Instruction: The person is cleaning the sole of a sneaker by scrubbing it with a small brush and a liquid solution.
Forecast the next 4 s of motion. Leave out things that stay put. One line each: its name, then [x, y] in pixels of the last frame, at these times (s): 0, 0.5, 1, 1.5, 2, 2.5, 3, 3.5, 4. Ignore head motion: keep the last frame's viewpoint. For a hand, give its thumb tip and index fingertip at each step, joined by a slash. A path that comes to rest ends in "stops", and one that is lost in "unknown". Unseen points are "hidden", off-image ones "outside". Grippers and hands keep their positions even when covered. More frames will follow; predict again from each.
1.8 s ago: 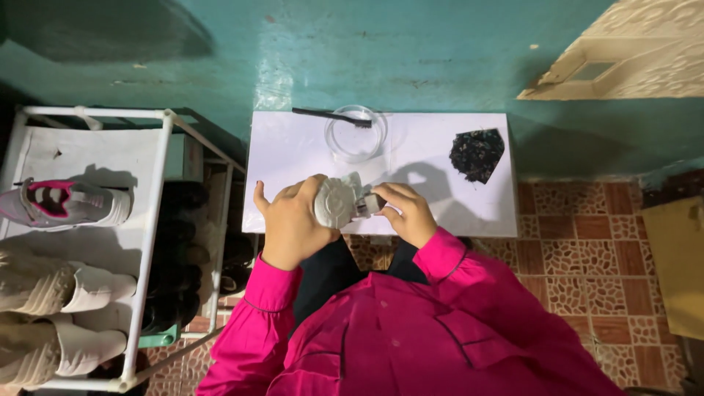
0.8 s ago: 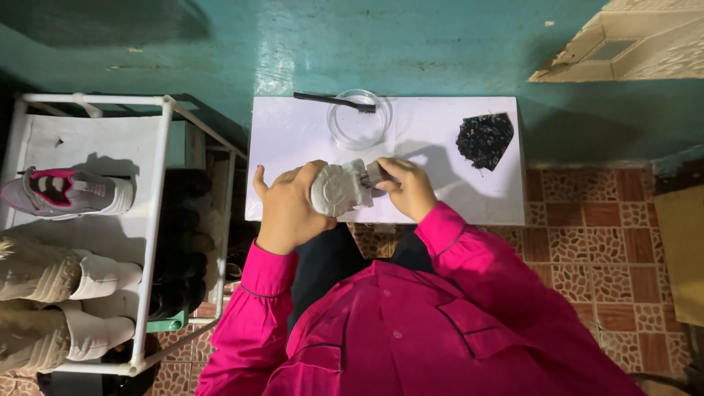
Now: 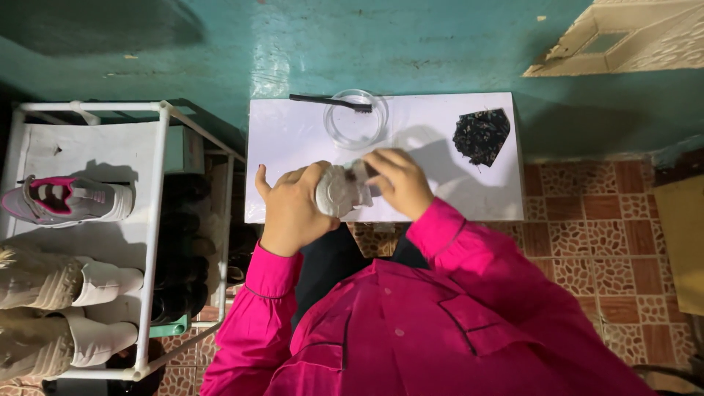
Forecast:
gray and pink sneaker with white sole: [338, 189] [333, 172] [341, 170] [348, 164] [332, 189] [332, 193] [343, 187] [345, 192] [341, 192]
small wooden scrub brush: [359, 172] [374, 159] [387, 164] [389, 171] [380, 186] [377, 189] [382, 185] [378, 173] [373, 171]
left hand: [340, 226]/[327, 168] [347, 180]/[302, 107] [338, 190]/[313, 99] [330, 182]/[323, 139] [326, 222]/[312, 172] [324, 227]/[313, 171] [345, 221]/[328, 160] [351, 224]/[328, 168] [339, 226]/[313, 176]
right hand: [365, 176]/[361, 156] [376, 171]/[381, 145] [390, 175]/[397, 150] [392, 184]/[398, 159] [383, 198]/[386, 174] [381, 199]/[384, 174] [385, 195]/[392, 169] [379, 180]/[387, 157] [373, 177]/[377, 154]

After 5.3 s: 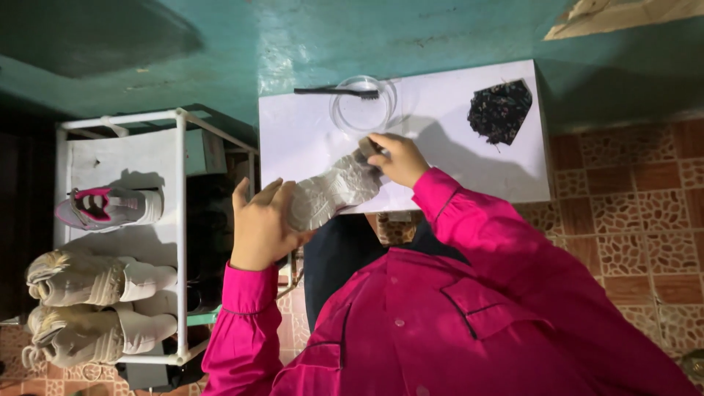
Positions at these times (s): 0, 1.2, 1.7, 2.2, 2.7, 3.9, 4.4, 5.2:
gray and pink sneaker with white sole: [333, 190] [337, 191] [335, 191] [332, 192] [330, 191] [336, 189] [346, 188] [349, 188]
small wooden scrub brush: [368, 153] [375, 162] [376, 166] [378, 164] [377, 164] [384, 146] [401, 157] [398, 154]
left hand: [312, 237]/[291, 184] [329, 230]/[307, 177] [327, 230]/[304, 177] [324, 229]/[302, 177] [321, 230]/[297, 178] [317, 234]/[300, 180] [326, 232]/[306, 185] [335, 226]/[316, 178]
right hand: [365, 160]/[366, 134] [379, 162]/[380, 137] [381, 163]/[380, 142] [382, 162]/[381, 142] [379, 162]/[380, 141] [387, 146]/[392, 126] [400, 156]/[402, 134] [399, 150]/[398, 129]

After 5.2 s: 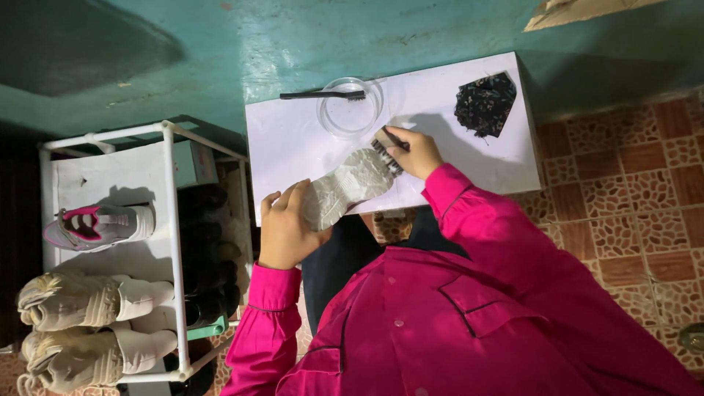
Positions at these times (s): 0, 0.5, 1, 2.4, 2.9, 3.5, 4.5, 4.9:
small wooden scrub brush: [388, 152] [402, 137] [385, 149] [385, 144] [388, 145] [382, 147] [388, 140] [388, 145]
left hand: [330, 229]/[308, 182] [316, 231]/[298, 181] [318, 230]/[300, 182] [318, 227]/[300, 181] [319, 226]/[301, 182] [318, 224]/[301, 182] [311, 223]/[302, 185] [309, 227]/[297, 183]
right hand: [389, 148]/[386, 127] [405, 136]/[408, 113] [384, 154]/[383, 127] [390, 145]/[387, 127] [393, 147]/[389, 130] [388, 147]/[384, 131] [391, 146]/[389, 129] [394, 152]/[392, 127]

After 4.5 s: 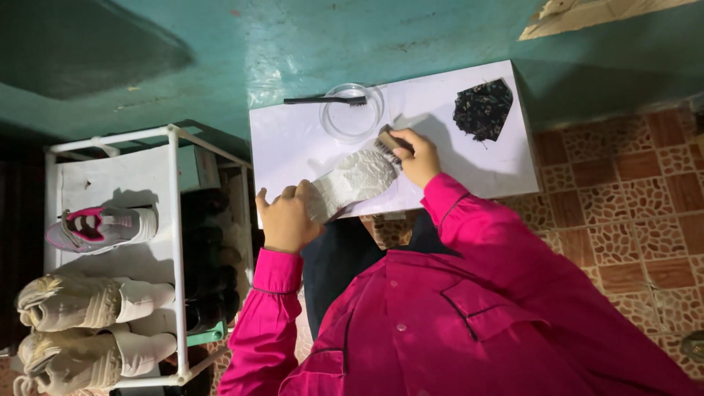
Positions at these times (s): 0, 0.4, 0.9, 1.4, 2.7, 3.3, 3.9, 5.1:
gray and pink sneaker with white sole: [347, 185] [337, 192] [335, 190] [333, 194] [344, 183] [348, 180] [348, 182] [347, 186]
small wooden scrub brush: [389, 144] [390, 149] [378, 165] [376, 169] [376, 173] [372, 164] [376, 160] [374, 177]
left hand: [314, 225]/[305, 187] [312, 227]/[301, 184] [324, 223]/[303, 170] [320, 227]/[297, 178] [346, 213]/[323, 157] [354, 209]/[330, 146] [352, 210]/[332, 159] [351, 216]/[330, 162]
right hand: [393, 150]/[390, 133] [395, 155]/[394, 131] [386, 169]/[382, 144] [382, 175]/[378, 151] [388, 177]/[379, 157] [382, 170]/[375, 147] [385, 166]/[378, 143] [384, 181]/[374, 162]

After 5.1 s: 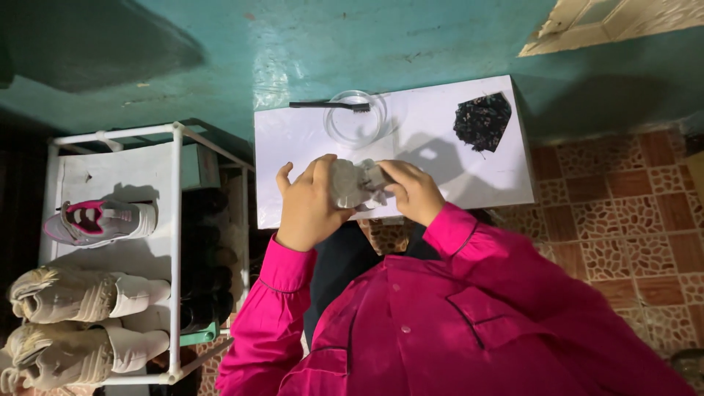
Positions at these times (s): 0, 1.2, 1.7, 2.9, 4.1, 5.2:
small wooden scrub brush: [375, 177] [385, 177] [372, 174] [383, 176] [377, 166] [373, 161]
left hand: [351, 214]/[333, 160] [359, 212]/[338, 159] [362, 217]/[339, 161] [360, 219]/[339, 165] [362, 221]/[339, 163] [367, 214]/[325, 145]
right hand: [384, 182]/[376, 162] [393, 183]/[389, 161] [378, 181]/[376, 157] [391, 179]/[385, 159] [387, 173]/[386, 150] [382, 165]/[378, 143]

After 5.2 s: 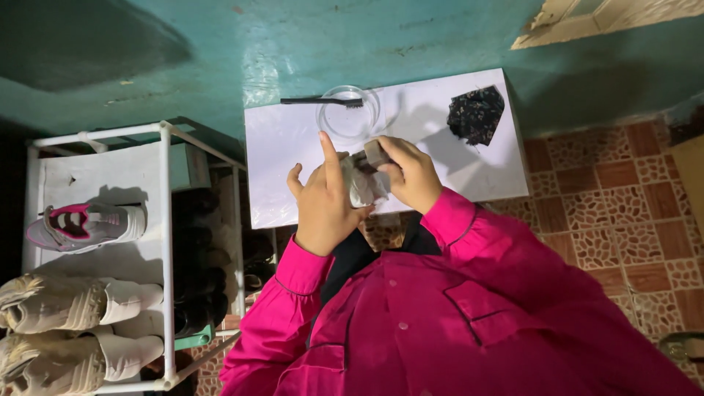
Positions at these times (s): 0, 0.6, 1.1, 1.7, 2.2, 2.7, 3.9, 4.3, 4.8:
gray and pink sneaker with white sole: [359, 183] [357, 184] [349, 185] [351, 182] [354, 183] [356, 185] [354, 184] [347, 185] [344, 187]
small wooden scrub brush: [371, 156] [376, 168] [368, 190] [371, 194] [375, 185] [378, 159] [382, 169] [376, 177] [381, 184]
left hand: [365, 211]/[321, 141] [367, 213]/[320, 141] [365, 213]/[313, 141] [363, 210]/[315, 138] [362, 207]/[318, 140] [360, 214]/[331, 151] [363, 210]/[337, 169] [358, 213]/[330, 165] [354, 216]/[325, 168]
right hand: [380, 160]/[375, 138] [384, 172]/[379, 152] [380, 187]/[369, 172] [382, 189]/[372, 177] [385, 187]/[378, 166] [386, 164]/[381, 141] [389, 174]/[386, 151] [387, 179]/[379, 159] [390, 189]/[385, 171]

